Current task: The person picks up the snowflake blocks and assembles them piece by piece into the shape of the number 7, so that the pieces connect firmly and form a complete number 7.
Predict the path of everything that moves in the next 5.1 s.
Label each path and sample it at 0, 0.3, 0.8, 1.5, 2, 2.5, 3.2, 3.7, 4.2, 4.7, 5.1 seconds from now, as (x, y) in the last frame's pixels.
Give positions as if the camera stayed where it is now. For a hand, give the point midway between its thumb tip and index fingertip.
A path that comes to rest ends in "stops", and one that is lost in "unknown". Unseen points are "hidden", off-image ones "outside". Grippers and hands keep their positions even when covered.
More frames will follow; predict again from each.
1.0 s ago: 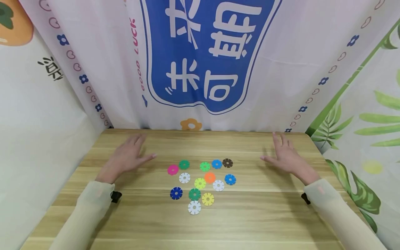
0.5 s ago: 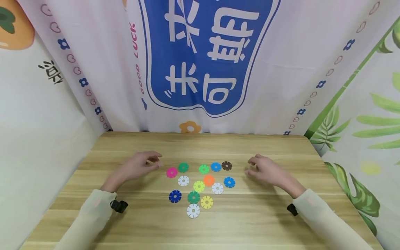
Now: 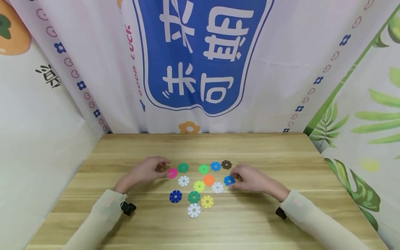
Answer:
pink snowflake block: (173, 173) (172, 172) (172, 176) (181, 172) (192, 172) (200, 173) (205, 180) (205, 181) (207, 180) (218, 172) (224, 171)
light blue snowflake block: (229, 181) (227, 183) (231, 185) (224, 182) (221, 170) (216, 171) (214, 177) (213, 178) (215, 177) (226, 170) (232, 169)
left hand: (165, 169) (168, 173) (168, 177) (174, 171) (185, 172) (192, 172) (198, 179) (199, 179) (201, 178) (188, 181) (174, 192)
right hand: (224, 182) (219, 186) (223, 187) (220, 181) (217, 171) (213, 173) (212, 180) (210, 182) (212, 180) (222, 173) (228, 172)

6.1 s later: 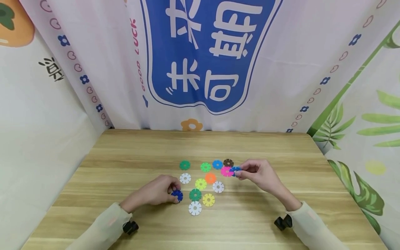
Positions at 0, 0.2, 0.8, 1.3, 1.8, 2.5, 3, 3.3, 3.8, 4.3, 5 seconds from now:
pink snowflake block: (227, 171) (227, 171) (225, 172) (223, 173) (221, 172) (216, 175) (216, 177) (219, 177) (224, 175) (232, 168) (231, 168)
light blue snowflake block: (235, 169) (234, 170) (233, 171) (232, 172) (230, 172) (225, 175) (223, 177) (226, 177) (232, 174) (240, 169) (240, 169)
dark blue snowflake block: (177, 196) (177, 198) (192, 181) (205, 171) (209, 171) (207, 174) (207, 176) (210, 177) (216, 173) (223, 167) (223, 167)
left hand: (174, 197) (173, 199) (187, 180) (198, 171) (201, 170) (200, 174) (200, 177) (202, 178) (207, 177) (192, 197) (190, 211)
right hand: (232, 173) (231, 173) (230, 173) (228, 173) (226, 172) (221, 175) (220, 178) (222, 178) (229, 173) (237, 168) (236, 168)

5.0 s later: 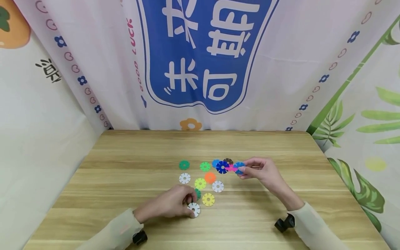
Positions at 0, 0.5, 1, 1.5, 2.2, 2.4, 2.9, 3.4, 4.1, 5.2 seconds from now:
pink snowflake block: (231, 167) (230, 169) (230, 169) (229, 170) (225, 172) (224, 171) (224, 172) (225, 172) (224, 173) (232, 166)
light blue snowflake block: (239, 168) (238, 170) (238, 170) (237, 170) (233, 170) (232, 169) (232, 171) (232, 168) (231, 174) (239, 163)
dark blue snowflake block: (223, 167) (221, 168) (221, 168) (220, 170) (216, 172) (215, 171) (216, 172) (216, 174) (214, 173) (224, 169)
white snowflake block: (194, 210) (202, 193) (206, 170) (208, 172) (207, 174) (206, 173) (207, 174) (209, 178) (206, 174) (216, 173)
left hand: (189, 211) (196, 189) (197, 170) (199, 170) (198, 172) (198, 172) (198, 174) (202, 177) (199, 172) (206, 174)
right hand: (235, 168) (235, 169) (234, 170) (233, 170) (228, 172) (227, 171) (228, 173) (228, 171) (226, 173) (213, 175)

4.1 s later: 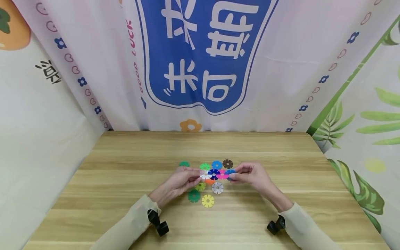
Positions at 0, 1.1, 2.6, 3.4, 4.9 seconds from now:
pink snowflake block: (223, 174) (231, 167) (244, 166) (241, 165) (237, 164)
light blue snowflake block: (231, 175) (239, 164) (252, 162) (249, 161) (244, 161)
dark blue snowflake block: (214, 174) (223, 170) (237, 167) (234, 167) (229, 166)
white snowflake block: (206, 175) (216, 174) (229, 170) (226, 170) (222, 170)
dark green snowflake block: (194, 196) (194, 196) (197, 196) (204, 181) (214, 172)
left hand: (199, 173) (206, 175) (191, 195) (196, 180) (206, 175)
right hand: (226, 174) (213, 176) (225, 173) (223, 172) (217, 172)

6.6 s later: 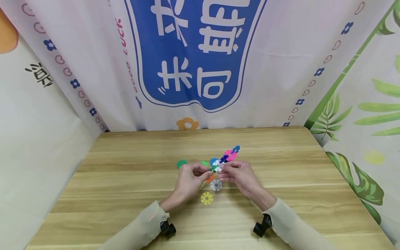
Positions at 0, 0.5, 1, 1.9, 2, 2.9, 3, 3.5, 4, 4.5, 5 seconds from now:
pink snowflake block: (230, 155) (228, 152) (239, 151) (235, 152) (232, 153) (223, 148) (223, 147) (219, 151) (216, 153) stops
light blue snowflake block: (236, 149) (232, 145) (243, 145) (236, 145) (234, 146) (222, 142) (222, 142) (218, 145) (215, 147) stops
dark blue snowflake block: (224, 159) (223, 156) (235, 156) (232, 156) (230, 157) (224, 155) (223, 156) (221, 158) (218, 160) stops
white snowflake block: (218, 165) (218, 163) (231, 162) (230, 163) (229, 164) (225, 160) (225, 160) (222, 164) (219, 165) stops
dark green snowflake block: (213, 168) (215, 168) (227, 169) (228, 168) (227, 169) (224, 169) (224, 169) (222, 173) stops
lime yellow snowflake block: (199, 184) (199, 184) (199, 184) (199, 181) (200, 178) (211, 172) (211, 172) (211, 174) (212, 174) (212, 177) (215, 175)
left hand: (207, 172) (208, 172) (193, 181) (193, 180) (194, 176) (202, 174) (202, 174) (203, 175) (203, 177) (203, 181) (206, 177)
right hand: (214, 166) (214, 166) (226, 165) (224, 166) (223, 166) (220, 168) (220, 169) (219, 172) (217, 173) (216, 176) (217, 173)

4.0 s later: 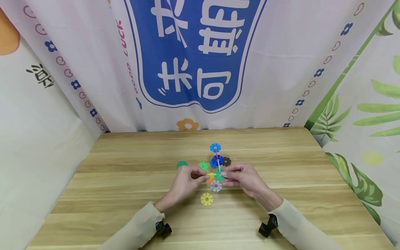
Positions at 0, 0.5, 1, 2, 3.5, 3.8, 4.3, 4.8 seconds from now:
pink snowflake block: (216, 153) (215, 155) (214, 153) (223, 146) (222, 149) (223, 149) (222, 149) (219, 150)
light blue snowflake block: (215, 147) (213, 149) (212, 147) (221, 141) (220, 144) (221, 144) (220, 144) (217, 144)
dark blue snowflake block: (217, 160) (216, 162) (216, 161) (224, 153) (224, 155) (225, 156) (224, 156) (221, 157)
white snowflake block: (219, 166) (218, 168) (218, 167) (226, 159) (226, 161) (226, 162) (226, 162) (223, 163)
dark green snowflake block: (219, 175) (219, 177) (220, 175) (228, 168) (227, 169) (228, 169) (227, 170) (225, 172)
lime yellow snowflake block: (211, 175) (211, 177) (214, 175) (219, 169) (219, 169) (220, 170) (219, 170) (217, 173)
yellow snowflake block: (207, 199) (207, 199) (207, 199) (207, 199) (205, 204) (205, 184) (206, 177) (208, 175)
left hand: (203, 177) (202, 181) (205, 178) (204, 199) (200, 201) (197, 182) (196, 176) (199, 176)
right hand: (217, 173) (216, 177) (217, 173) (224, 166) (223, 167) (224, 167) (223, 168) (221, 170)

